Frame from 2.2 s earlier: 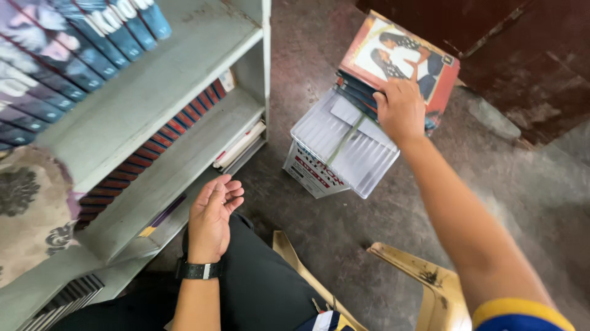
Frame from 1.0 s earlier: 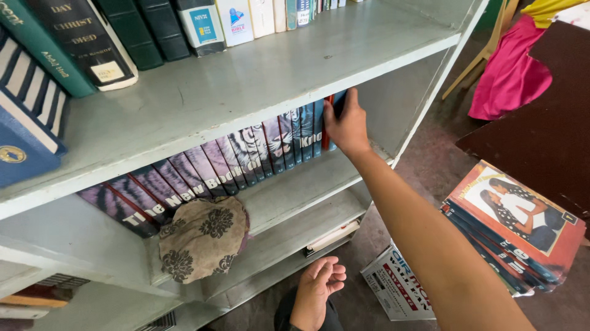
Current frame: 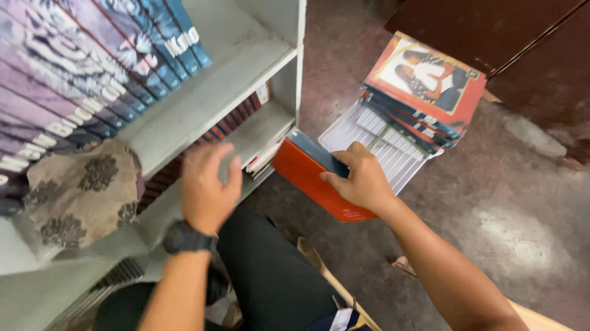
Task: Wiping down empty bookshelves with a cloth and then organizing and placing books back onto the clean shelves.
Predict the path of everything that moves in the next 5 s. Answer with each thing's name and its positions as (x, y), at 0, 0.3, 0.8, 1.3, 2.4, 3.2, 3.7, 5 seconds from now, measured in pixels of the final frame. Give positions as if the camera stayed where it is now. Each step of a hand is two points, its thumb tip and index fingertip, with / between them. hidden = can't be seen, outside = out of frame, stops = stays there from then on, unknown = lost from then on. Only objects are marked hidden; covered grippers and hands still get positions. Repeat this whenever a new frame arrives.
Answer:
red encyclopedia volume with drummer cover: (318, 179) (307, 205) (292, 193) (307, 204) (351, 117) (445, 57) (441, 57) hidden
cream Morning Star journal: hidden hidden hidden hidden hidden hidden outside (169, 305)
left hand: (240, 165)/(234, 151) (212, 135)/(192, 108) (212, 133)/(191, 109) (210, 132)/(190, 110) (213, 128)/(194, 107) (219, 131)/(200, 109) (218, 133)/(195, 112) (94, 330)/(130, 288)
right hand: (325, 179)/(334, 164) (318, 204)/(322, 189) (301, 224)/(305, 210) (318, 209)/(323, 195) (386, 123)/(399, 103) (404, 91)/(409, 96) outside (212, 229)/(206, 219)

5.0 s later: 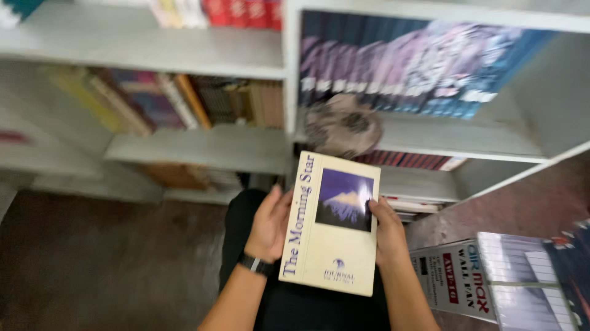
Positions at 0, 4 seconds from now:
cream Morning Star journal: (332, 223) (347, 215)
left hand: (280, 195)/(308, 194) (305, 223)/(315, 223)
right hand: (372, 209)/(367, 200) (426, 31)/(440, 44)

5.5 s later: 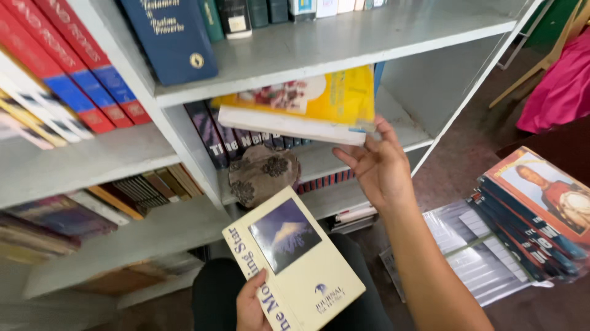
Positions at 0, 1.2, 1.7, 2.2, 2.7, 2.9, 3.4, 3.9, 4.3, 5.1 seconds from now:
cream Morning Star journal: (293, 260) (292, 262) (296, 267) (312, 271) hidden hidden hidden hidden hidden hidden
yellow Man's Call to Salvation book: (300, 106) (425, 263) (415, 251) (450, 274) (326, 290) (315, 274) (286, 281) (298, 279) (388, 141) outside
left hand: (266, 276)/(280, 263) (266, 278)/(275, 261) (273, 282)/(279, 265) (287, 282)/(298, 269) (298, 292)/(308, 275) (283, 287)/(298, 270) (270, 289)/(276, 276) (286, 294)/(291, 277) (408, 203)/(400, 170) outside
right hand: (367, 146)/(369, 125) (440, 242)/(435, 234) (424, 258)/(423, 250) (480, 243)/(463, 215) (328, 220)/(327, 205) (388, 233)/(369, 212) (328, 297)/(312, 291) (335, 308)/(325, 277) (444, 137)/(421, 141) outside

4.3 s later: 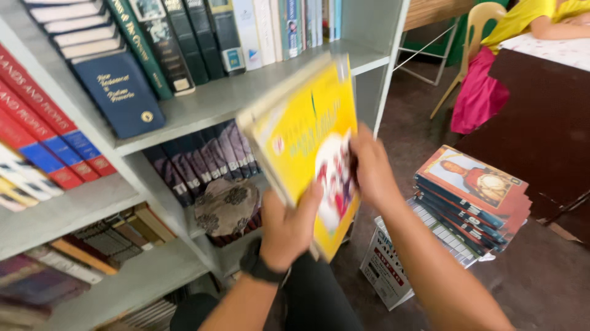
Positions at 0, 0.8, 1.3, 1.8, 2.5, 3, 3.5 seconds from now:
yellow Man's Call to Salvation book: (309, 152) outside (317, 4) (313, 4) (308, 4) (307, 8) (308, 14)
left hand: (319, 189)/(315, 169) (320, 22)/(319, 7) (298, 16)/(283, 20) (296, 54)/(285, 40) (289, 51)/(277, 46) (291, 40)/(281, 48) (292, 40)/(284, 51)
right hand: (354, 143)/(341, 150) outside/(349, 13) outside/(349, 16) outside/(344, 24) outside/(333, 27) outside/(331, 19) outside/(327, 21)

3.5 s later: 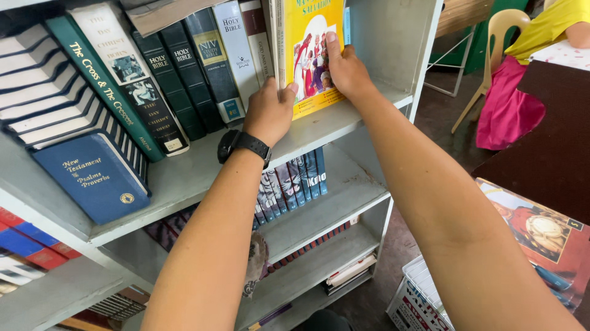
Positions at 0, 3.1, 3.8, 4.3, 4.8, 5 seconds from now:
yellow Man's Call to Salvation book: (312, 55) hidden hidden outside outside outside
blue Journey of Faith book: (173, 12) (311, 124) (327, 144) (313, 249) (291, 304) (293, 302)
right hand: (327, 32)/(333, 59) (334, 137)/(334, 123) (354, 163)/(349, 145) (355, 210)/(332, 193) (332, 244)/(319, 231) (326, 248)/(315, 239)

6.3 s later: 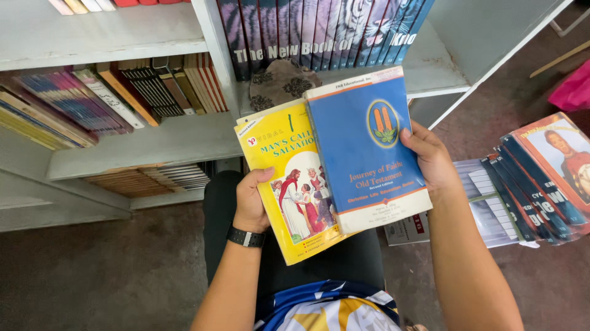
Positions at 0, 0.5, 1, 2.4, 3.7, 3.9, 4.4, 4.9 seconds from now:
yellow Man's Call to Salvation book: (288, 184) (269, 174) (263, 144) hidden outside outside outside outside
blue Journey of Faith book: (367, 152) (326, 188) (319, 185) (339, 190) outside outside outside outside
left hand: (274, 171)/(285, 163) (266, 156)/(289, 154) (292, 156)/(282, 154) (289, 165)/(299, 146) outside outside outside outside
right hand: (397, 137)/(384, 123) (339, 167)/(339, 147) (341, 162)/(353, 138) (377, 173)/(358, 152) outside outside outside outside

